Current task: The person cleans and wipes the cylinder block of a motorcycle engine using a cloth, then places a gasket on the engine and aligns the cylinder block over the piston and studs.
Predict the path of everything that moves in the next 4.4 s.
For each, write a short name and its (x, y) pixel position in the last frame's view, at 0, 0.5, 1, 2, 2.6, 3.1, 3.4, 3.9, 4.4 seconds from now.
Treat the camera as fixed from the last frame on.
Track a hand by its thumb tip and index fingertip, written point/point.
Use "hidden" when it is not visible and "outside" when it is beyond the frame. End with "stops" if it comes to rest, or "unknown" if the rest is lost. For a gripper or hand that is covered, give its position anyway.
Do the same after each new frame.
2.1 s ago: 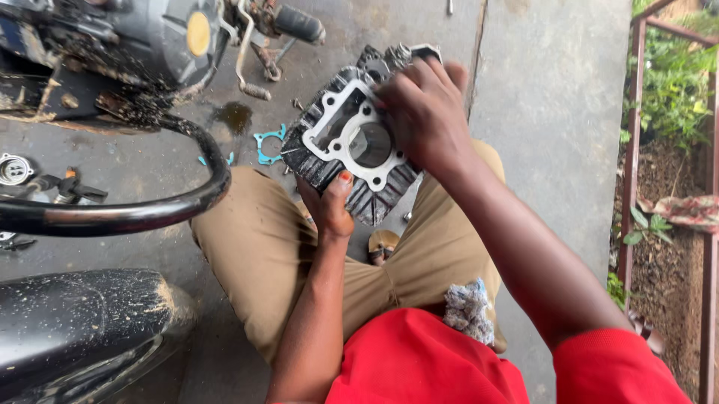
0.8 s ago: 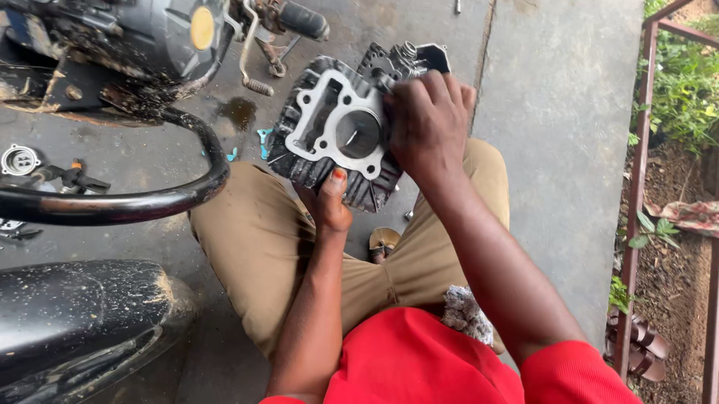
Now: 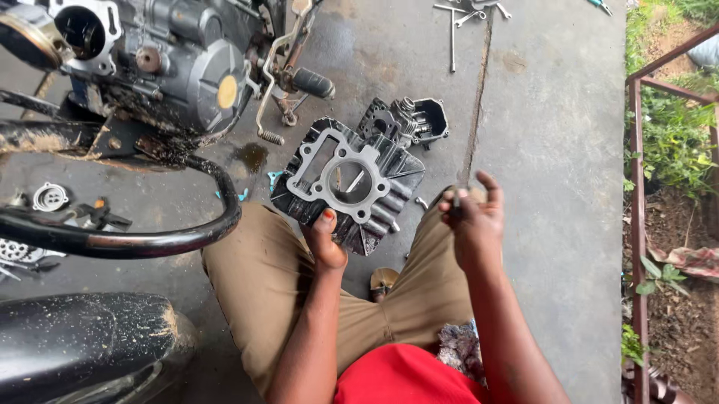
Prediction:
black finned cylinder block: (348, 184) (381, 196) (366, 202) (373, 194) (364, 191) (372, 195) (375, 194) (371, 197) (366, 181)
small dark folded sandpaper piece: (456, 202) hidden hidden (476, 214) (404, 178) (387, 171) (375, 177) hidden hidden
left hand: (327, 217)/(317, 194) (352, 223)/(347, 190) (343, 195)/(364, 190) (332, 225)/(342, 196) (338, 227)/(349, 192) (339, 231)/(348, 197) (344, 228)/(349, 209) (366, 226)/(362, 207) (380, 222)/(359, 202)
right hand: (463, 196)/(473, 181) (420, 222)/(409, 192) (372, 244)/(393, 196) (477, 228)/(475, 210) (417, 200)/(412, 176) (417, 170)/(403, 159) (400, 178)/(386, 174) (411, 180)/(385, 188) (401, 180)/(403, 180)

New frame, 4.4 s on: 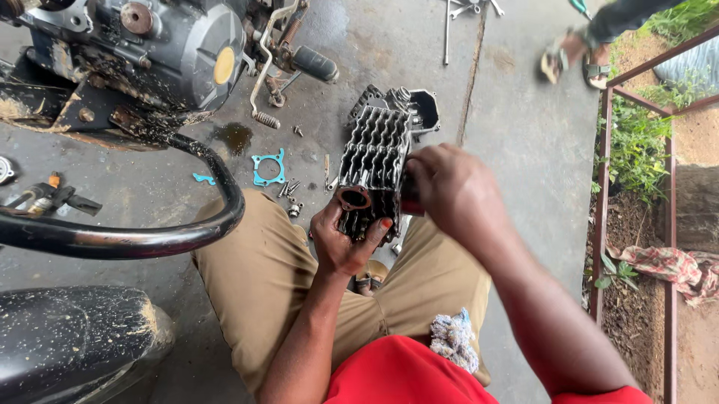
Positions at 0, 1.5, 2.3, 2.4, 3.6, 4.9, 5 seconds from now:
black finned cylinder block: (374, 174) (342, 163) (347, 165) (342, 163) (364, 179) (357, 168) (368, 178)
small dark folded sandpaper piece: hidden hidden hidden hidden (374, 167) (356, 168) (404, 118)
left hand: (388, 219)/(365, 196) (361, 201)/(344, 181) (367, 202)/(336, 174) (362, 196)/(334, 174) (362, 212)/(358, 188) (357, 214)/(351, 188) (362, 218)/(351, 192)
right hand: (412, 175)/(413, 175) (439, 203)/(428, 190) (382, 193)/(383, 175) (383, 217)/(376, 203) (402, 154)/(388, 146) (388, 160)/(378, 159) (396, 144)/(390, 138)

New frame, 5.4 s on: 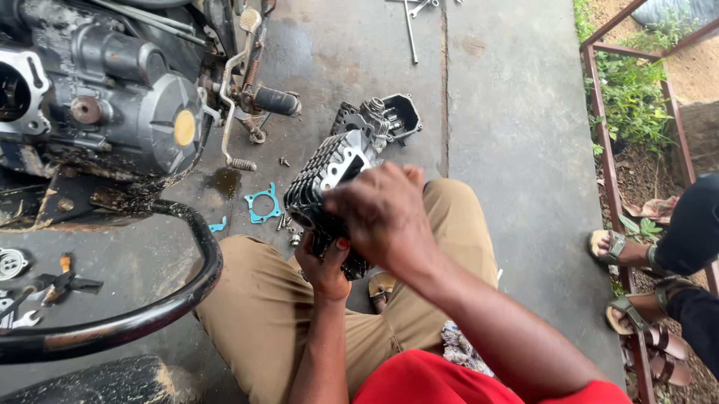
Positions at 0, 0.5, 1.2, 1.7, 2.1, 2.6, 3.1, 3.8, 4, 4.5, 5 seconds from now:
black finned cylinder block: (331, 196) (328, 193) (329, 190) (327, 190) (322, 201) (322, 188) (320, 187) (334, 204) (339, 202) (326, 194) (321, 185)
left hand: (340, 244)/(333, 220) (335, 244)/(327, 222) (329, 251)/(323, 222) (331, 251)/(317, 221) (331, 255)/(322, 225) (332, 248)/(315, 213) (325, 245)/(312, 213) (320, 251)/(312, 211) (316, 248)/(313, 207) (306, 241)/(308, 204) (320, 235)/(308, 220)
right hand: (355, 177)/(342, 181) (354, 180)/(339, 181) (344, 196)/(335, 197) (353, 183)/(337, 187) (338, 191)/(333, 184) (350, 184)/(333, 179) (340, 177)/(329, 174) (368, 165)/(343, 160) (371, 180)/(361, 175) (369, 178)/(366, 170) (371, 244)/(362, 241)

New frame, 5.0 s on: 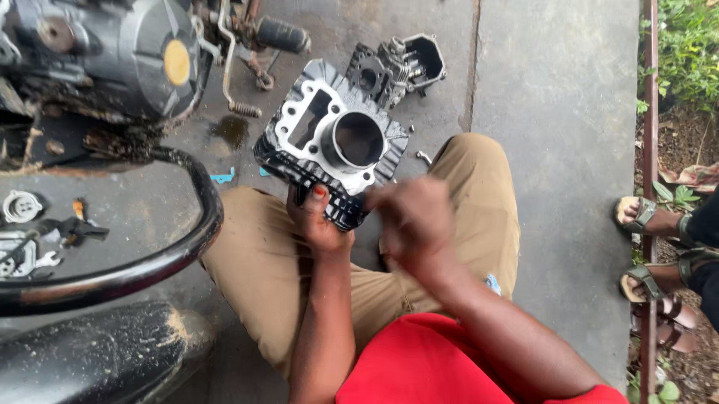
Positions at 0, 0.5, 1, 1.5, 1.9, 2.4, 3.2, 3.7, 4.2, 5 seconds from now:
small dark folded sandpaper piece: hidden (362, 188) (357, 199) hidden hidden hidden (348, 177) (352, 178) (359, 174) hidden
left hand: (326, 198)/(314, 181) (322, 194)/(314, 169) (319, 188)/(317, 167) (312, 196)/(309, 162) (308, 205)/(312, 166) (301, 196)/(314, 168) (299, 193)/(307, 162) (304, 194)/(306, 163) (308, 193)/(309, 164) (309, 186)/(301, 168)
right hand: (381, 210)/(371, 206) (376, 192)/(368, 186) (373, 200)/(361, 195) (383, 163)/(382, 158) (386, 173)/(378, 167) (385, 137)/(376, 132) (358, 184)/(359, 181) (357, 182)/(361, 183) (366, 173)/(368, 173) (380, 144)/(377, 142)

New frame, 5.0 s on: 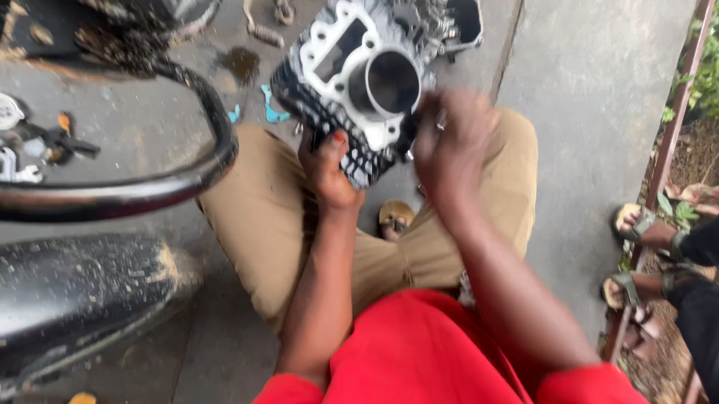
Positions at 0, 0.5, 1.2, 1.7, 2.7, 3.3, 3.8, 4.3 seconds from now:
left hand: (334, 141)/(325, 119) (328, 133)/(327, 105) (365, 134)/(359, 118) (375, 143)/(355, 115) (347, 134)/(338, 112) (352, 137)/(342, 111) (351, 141)/(338, 110) (338, 134)/(328, 101)
right hand: (427, 106)/(426, 103) (379, 226)/(373, 215) (385, 137)/(380, 120) (413, 72)/(414, 58) (421, 139)/(409, 133) (394, 179)/(379, 174) (413, 144)/(414, 135) (413, 157)/(413, 161)

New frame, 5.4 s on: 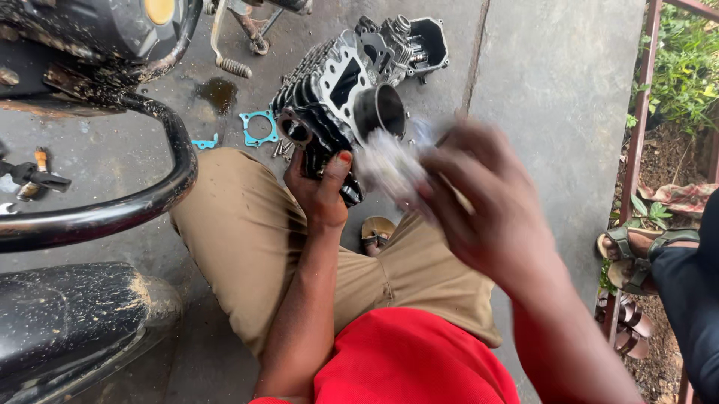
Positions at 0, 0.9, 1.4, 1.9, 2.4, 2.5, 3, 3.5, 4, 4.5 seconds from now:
black finned cylinder block: (335, 112) (329, 129) (337, 127) (337, 115) (332, 112) (328, 113) (331, 117) (325, 114) (338, 124) (344, 124)
crumpled white and blue cloth: (395, 168) (312, 92) (322, 76) (407, 117) (360, 68) (348, 66) (374, 106) (485, 85) (422, 103) (408, 114)
left hand: (341, 157)/(323, 127) (332, 157)/(318, 122) (346, 166)/(334, 135) (336, 157)/(315, 126) (349, 157)/(327, 128) (344, 156)/(321, 126) (352, 157)/(333, 129) (294, 172)/(296, 129) (326, 180)/(321, 152) (343, 171)/(333, 140)
right hand: (425, 191)/(426, 165) (340, 120)/(325, 92) (368, 110)/(356, 87) (407, 141)/(394, 135) (365, 78)/(365, 64) (358, 92)/(369, 94) (377, 157)/(365, 138) (505, 96)/(508, 70) (422, 156)/(412, 139) (429, 162)/(399, 143)

